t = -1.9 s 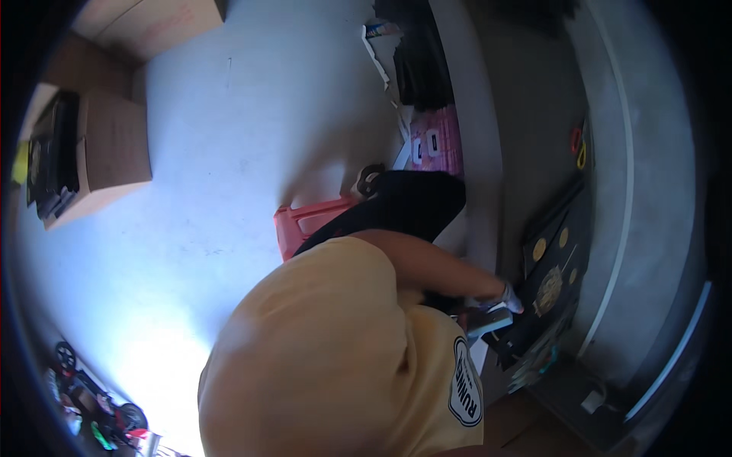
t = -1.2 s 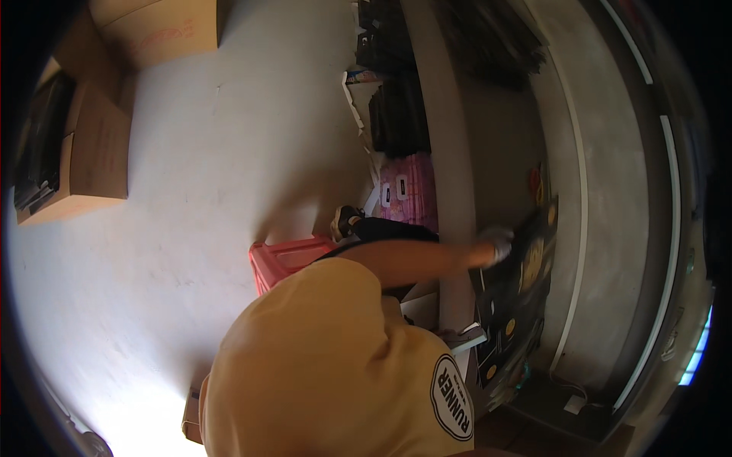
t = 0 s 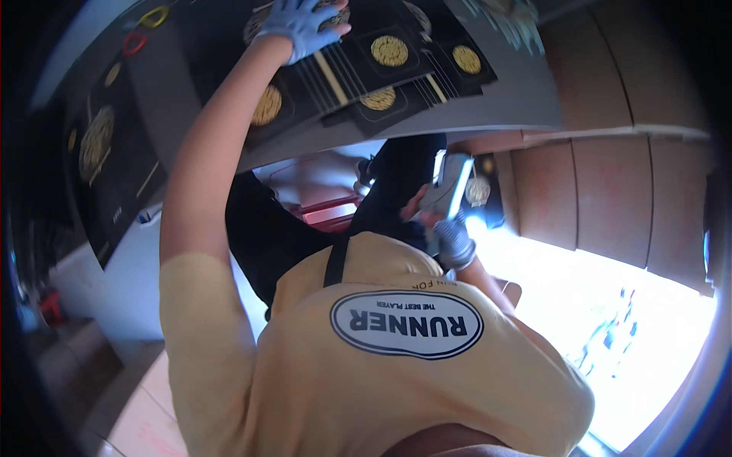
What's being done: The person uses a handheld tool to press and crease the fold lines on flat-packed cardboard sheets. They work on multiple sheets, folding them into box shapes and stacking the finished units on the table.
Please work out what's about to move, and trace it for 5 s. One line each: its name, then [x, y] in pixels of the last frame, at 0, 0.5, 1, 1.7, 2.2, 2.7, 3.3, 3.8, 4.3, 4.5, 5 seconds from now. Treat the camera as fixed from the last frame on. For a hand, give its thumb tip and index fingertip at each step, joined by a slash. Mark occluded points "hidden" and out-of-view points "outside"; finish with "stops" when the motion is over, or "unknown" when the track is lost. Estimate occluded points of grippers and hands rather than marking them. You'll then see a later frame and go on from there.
light blue plier stapler: [452, 189] [439, 147] [469, 121] [394, 186] [530, 107] [451, 167] [419, 145] [392, 184] [372, 183] [375, 182] [425, 177]
black sheet with gold emblems: [309, 34] [338, 58] [348, 57] [340, 64] [361, 73] [334, 37] [326, 33] [346, 60] [354, 66] [353, 67] [343, 65]
left hand: [341, 38]/[342, 7] [371, 62]/[374, 25] [401, 58]/[389, 25] [394, 49]/[379, 15] [356, 75]/[353, 39] [374, 34]/[343, 6] [370, 36]/[340, 10] [381, 39]/[353, 9] [382, 37]/[355, 6] [383, 34]/[357, 5] [363, 34]/[337, 6]
right hand: [424, 220]/[417, 194] [422, 179]/[421, 163] [455, 143]/[452, 150] [378, 217]/[382, 211] [529, 99]/[510, 83] [430, 195]/[427, 177] [400, 172]/[404, 180] [380, 219]/[379, 202] [358, 215]/[365, 217] [361, 213]/[366, 213] [404, 201]/[395, 188]

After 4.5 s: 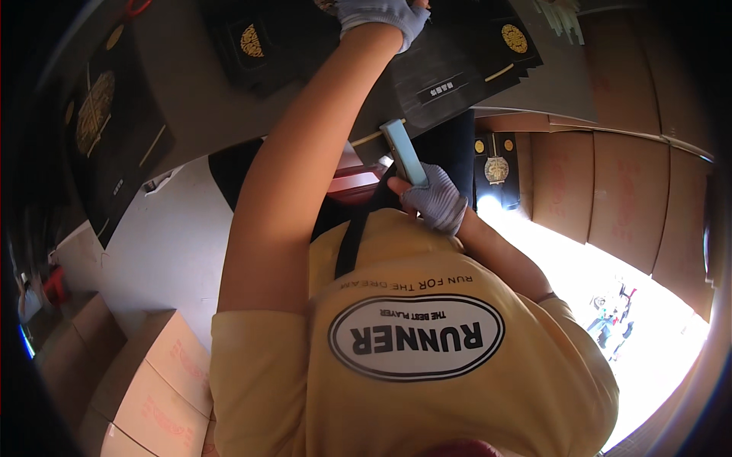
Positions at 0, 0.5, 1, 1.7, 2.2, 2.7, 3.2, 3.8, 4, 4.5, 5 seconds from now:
light blue plier stapler: [405, 154] [462, 155] [453, 161] [444, 171] [512, 125] [483, 119] [451, 153] [387, 166] [444, 166] [556, 111] [500, 139]
black sheet with gold emblems: [389, 29] [378, 26] [236, 37] [96, 134] stops
black sheet with gold emblems: hidden hidden outside outside [391, 4] [401, 6] [410, 25] [431, 19] [427, 13] [443, 25] outside
left hand: outside outside [265, 40]/[259, 10] outside [392, 36]/[406, 4] [400, 44]/[408, 9] [424, 47]/[426, 8] [410, 41]/[419, 1] [404, 36]/outside [386, 57]/[416, 28] outside
right hand: [389, 187]/[393, 187] [439, 178]/[427, 162] [427, 192]/[421, 169] [423, 208]/[416, 178] [491, 153]/[490, 136] [468, 143]/[476, 157] [430, 189]/[430, 171] [389, 198]/[396, 186] [418, 202]/[422, 176] [554, 101]/[542, 83] [481, 165]/[476, 151]

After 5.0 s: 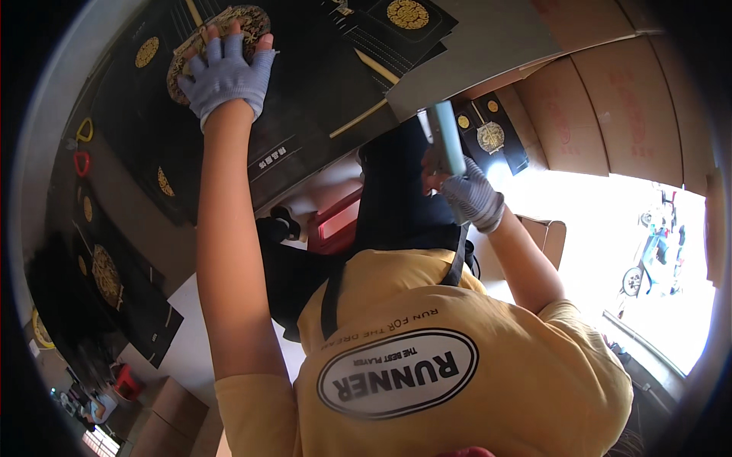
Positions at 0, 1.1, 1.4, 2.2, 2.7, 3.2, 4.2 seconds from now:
light blue plier stapler: [444, 139] [387, 192] [362, 206] [381, 213] [415, 182] [416, 149] [336, 198]
black sheet with gold emblems: [226, 63] [272, 96] [271, 93] [115, 275] [117, 301] stops
black sheet with gold emblems: [164, 183] [164, 183] [164, 183] [164, 183] [187, 70] [230, 92] [266, 95]
left hand: [270, 40]/[230, 21] [281, 36]/[240, 17] [277, 38]/[238, 21] [128, 270]/[112, 254] [230, 67]/[203, 38] [270, 109]/[248, 67] [295, 65]/[262, 31]
right hand: [430, 182]/[424, 164] [383, 241]/[378, 217] [366, 240]/[369, 228] [384, 243]/[384, 219] [401, 229]/[397, 204] [404, 193]/[402, 173] [331, 245]/[332, 229]

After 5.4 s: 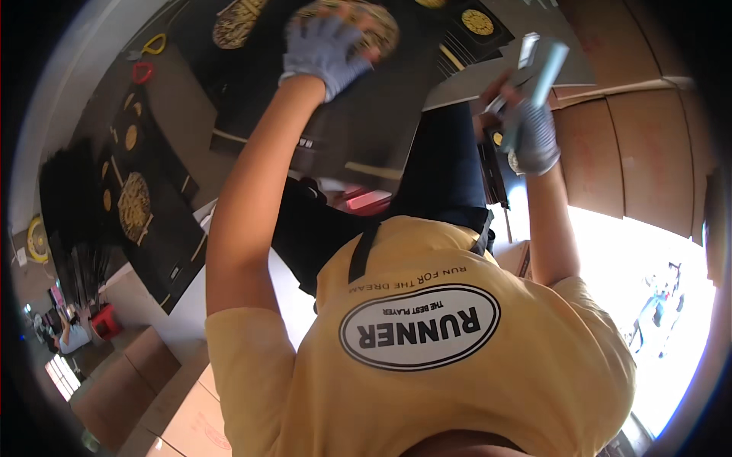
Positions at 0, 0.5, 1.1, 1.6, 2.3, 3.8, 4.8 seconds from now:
light blue plier stapler: [535, 80] [467, 129] [436, 122] [463, 120] [398, 165] [472, 117] [434, 150]
black sheet with gold emblems: [341, 46] [329, 44] [315, 42] [341, 43] [357, 58] [164, 155] [164, 155]
black sheet with gold emblems: [238, 23] [238, 23] [238, 23] [238, 23] [238, 23] [297, 61] [332, 66]
right hand: [508, 91]/[501, 80] [441, 159]/[441, 145] [421, 150]/[425, 154] [447, 158]/[449, 153] [387, 202]/[388, 193] [454, 151]/[452, 139] [426, 186]/[429, 178]

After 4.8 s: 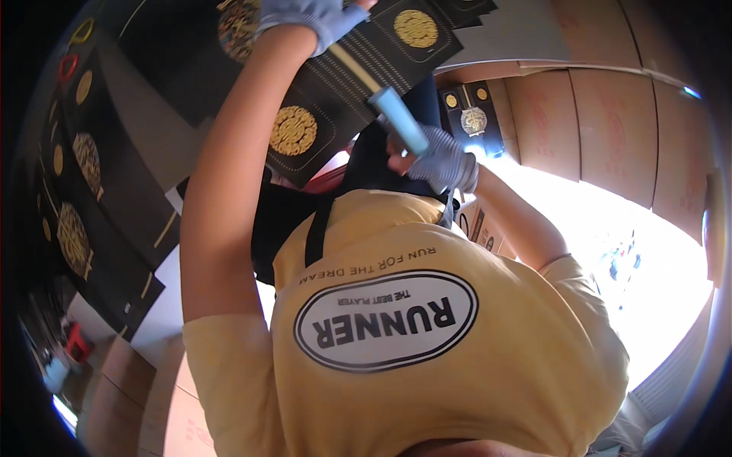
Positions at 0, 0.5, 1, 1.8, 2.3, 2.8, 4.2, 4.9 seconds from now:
light blue plier stapler: [399, 121] [350, 151] [444, 134] [547, 57] [416, 109] [480, 48] [376, 136] [470, 122]
black sheet with gold emblems: [280, 25] [269, 21] [258, 16] outside outside outside [115, 87] [129, 89]
right hand: [390, 162]/[392, 152] [349, 186]/[350, 174] [437, 139]/[406, 128] [505, 49]/[501, 32] [393, 148]/[392, 132] [456, 78]/[457, 87] [362, 177]/[359, 161] [443, 148]/[441, 129]

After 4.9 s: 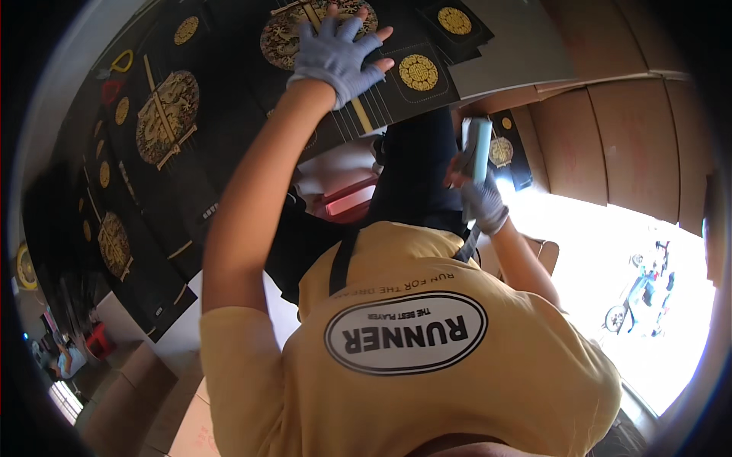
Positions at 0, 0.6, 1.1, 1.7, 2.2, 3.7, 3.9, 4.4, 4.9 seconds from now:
light blue plier stapler: [476, 151] [483, 120] [446, 121] [459, 88] [460, 89] [413, 156] [448, 170] [498, 23] hidden
black sheet with gold emblems: [315, 37] [320, 35] [319, 41] [303, 57] [310, 48] [394, 65] [394, 55] [370, 16] [514, 15]
left hand: [384, 58]/[378, 23] [384, 65]/[380, 29] [389, 64]/[383, 29] [400, 44]/[392, 13] [360, 126]/[348, 66] [398, 50]/[396, 19] [386, 48]/[384, 16] [455, 114]/[462, 60] [430, 104]/[460, 71]
right hand: [452, 179]/[450, 160] [456, 142]/[457, 129] [429, 148]/[436, 152] [460, 118]/[461, 124] [463, 118]/[458, 125] [399, 192]/[402, 194] [431, 195]/[427, 192] [500, 41]/[519, 27] [509, 98]/[497, 72]

